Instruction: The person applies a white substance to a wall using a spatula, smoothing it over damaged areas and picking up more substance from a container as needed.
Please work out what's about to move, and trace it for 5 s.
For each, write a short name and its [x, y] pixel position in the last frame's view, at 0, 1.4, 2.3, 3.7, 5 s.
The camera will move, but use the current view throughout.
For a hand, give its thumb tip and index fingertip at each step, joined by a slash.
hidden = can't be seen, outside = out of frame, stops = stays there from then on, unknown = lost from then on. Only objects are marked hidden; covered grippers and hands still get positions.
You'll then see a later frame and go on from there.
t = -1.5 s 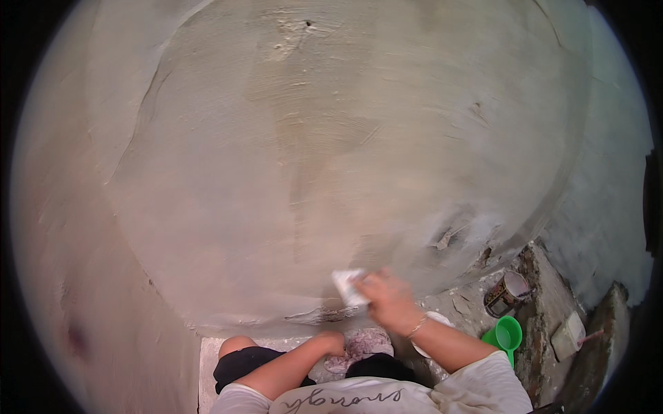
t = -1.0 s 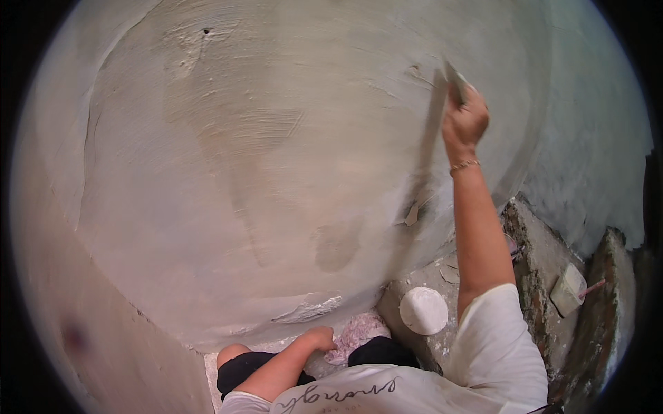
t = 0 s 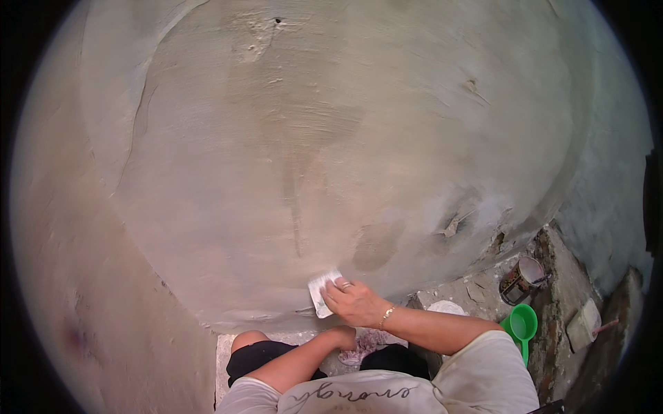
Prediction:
flat metal putty spatula: [325, 293] [275, 154] [466, 283] [447, 320] [446, 332]
right hand: [336, 300]/[324, 283] [295, 178]/[280, 160] [465, 288]/[466, 285] [449, 327]/[449, 326] [450, 339]/[446, 330]

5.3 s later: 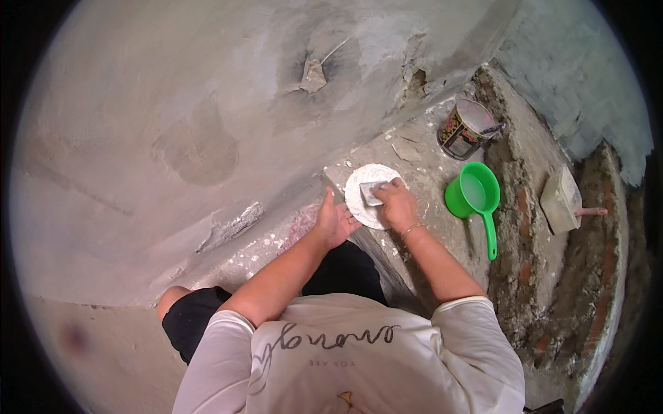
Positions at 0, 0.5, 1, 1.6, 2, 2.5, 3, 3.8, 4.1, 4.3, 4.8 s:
flat metal putty spatula: [374, 194] [410, 181] [396, 172] [392, 185] [389, 158] outside hidden hidden hidden hidden hidden
left hand: [329, 187]/[360, 201] [332, 187]/[361, 200] [337, 186]/[365, 199] [337, 186]/[355, 205] [314, 212]/[321, 219] [297, 250]/[286, 238] [294, 248]/[282, 238] [291, 247]/[280, 238] stops
right hand: [386, 202]/[378, 191] [410, 191]/[408, 187] [392, 183]/[396, 184] [393, 184]/[393, 184] [399, 160]/[393, 154] [176, 2]/outside unknown

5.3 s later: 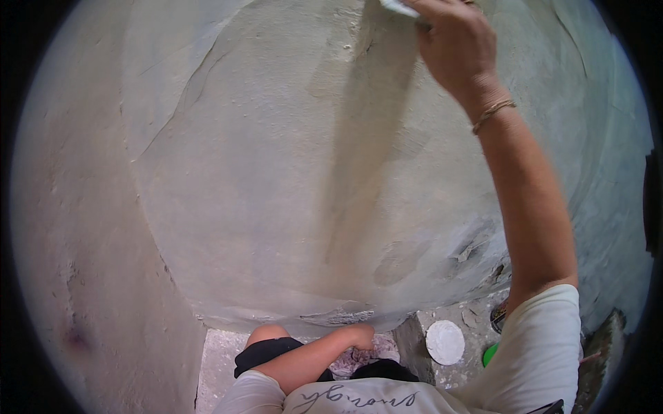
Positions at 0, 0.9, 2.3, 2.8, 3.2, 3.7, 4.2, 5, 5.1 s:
flat metal putty spatula: [404, 9] [377, 229] [327, 228] [451, 292] [491, 326] [486, 338] [479, 331] [482, 333] [484, 334]
left hand: [372, 349]/[363, 342] [370, 349]/[362, 343] [367, 350]/[360, 342] [368, 354]/[360, 345] [366, 360]/[359, 351] [374, 357]/[369, 349] [372, 355]/[368, 343] [395, 288]/[392, 259] [392, 256]/[380, 216]
right hand: [431, 19]/[412, 1] [390, 242]/[380, 217] [341, 250]/[326, 227] [452, 299]/[451, 292] [492, 331]/[493, 324] [488, 340]/[489, 337] [480, 333]/[481, 329] [483, 335]/[485, 331] [485, 335]/[487, 331]

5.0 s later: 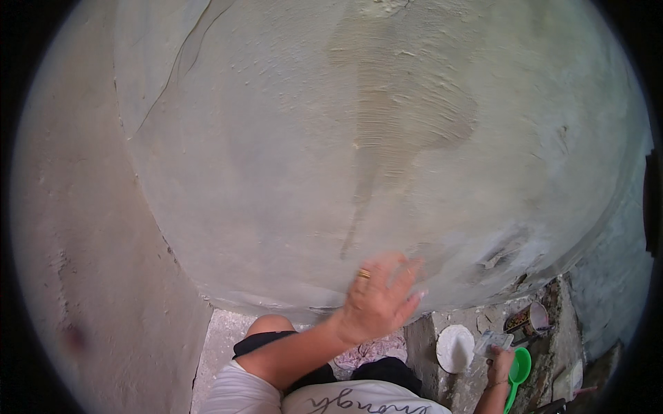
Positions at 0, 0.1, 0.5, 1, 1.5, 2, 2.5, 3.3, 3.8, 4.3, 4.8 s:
flat metal putty spatula: [494, 345] [496, 345] [496, 344] [495, 349] [496, 355] [461, 345] [460, 336] [459, 346] [538, 255] [553, 141] [597, 145]
left hand: [415, 296]/[416, 264] [417, 264]/[409, 216] [432, 176]/[417, 116] [437, 228]/[434, 169] [424, 348]/[415, 334] [444, 342]/[430, 349] [443, 329]/[439, 348] [442, 328]/[445, 350] [418, 339]/[407, 340] [390, 343]/[383, 343] [388, 348]/[379, 339]
right hand: [494, 346]/[497, 343] [496, 347]/[499, 343] [497, 347]/[499, 343] [495, 351]/[497, 347] [492, 358]/[493, 358] [460, 354]/[459, 352] [460, 343]/[458, 342] [461, 348]/[462, 346] [540, 263]/[541, 257] [542, 164]/[553, 140] [591, 153]/[593, 145]

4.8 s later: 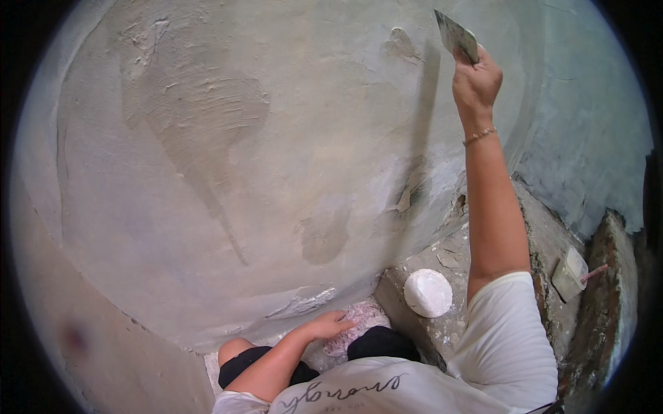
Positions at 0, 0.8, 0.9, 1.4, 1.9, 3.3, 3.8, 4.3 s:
flat metal putty spatula: [456, 37] [368, 108] [378, 123] [373, 97] [433, 45] [381, 162] [445, 3] [402, 239]
right hand: [451, 49]/[453, 39] [384, 128]/[375, 105] [399, 136]/[391, 116] [392, 110]/[387, 93] [430, 42]/[438, 39] [407, 165]/[395, 154] [445, 13]/[436, 5] [415, 246]/[411, 241]

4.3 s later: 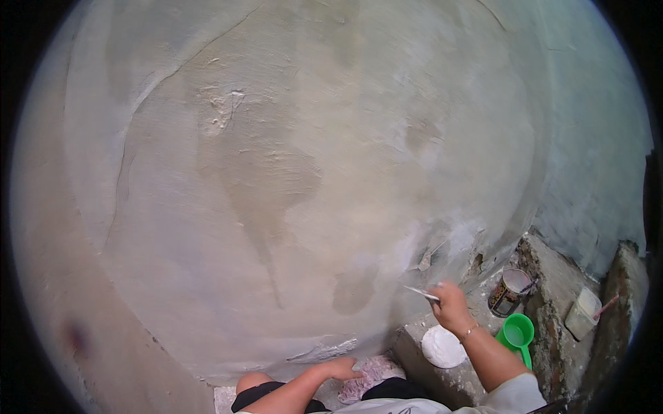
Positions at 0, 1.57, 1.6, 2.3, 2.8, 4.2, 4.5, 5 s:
flat metal putty spatula: [423, 294] [469, 338] [469, 339] [479, 332] [463, 343] [451, 343] [458, 337] [464, 324]
left hand: [364, 377]/[353, 364] [365, 384]/[356, 368] [365, 384]/[356, 368] [371, 378]/[363, 371] [417, 358]/[407, 362] [428, 339]/[430, 361] [419, 340]/[428, 359] [407, 334]/[415, 345]
right hand: [434, 300]/[431, 296] [473, 347]/[473, 343] [473, 348]/[473, 343] [475, 339]/[479, 339] [465, 339]/[470, 338] [448, 348]/[451, 349] [456, 342]/[454, 342] [466, 322]/[464, 322]

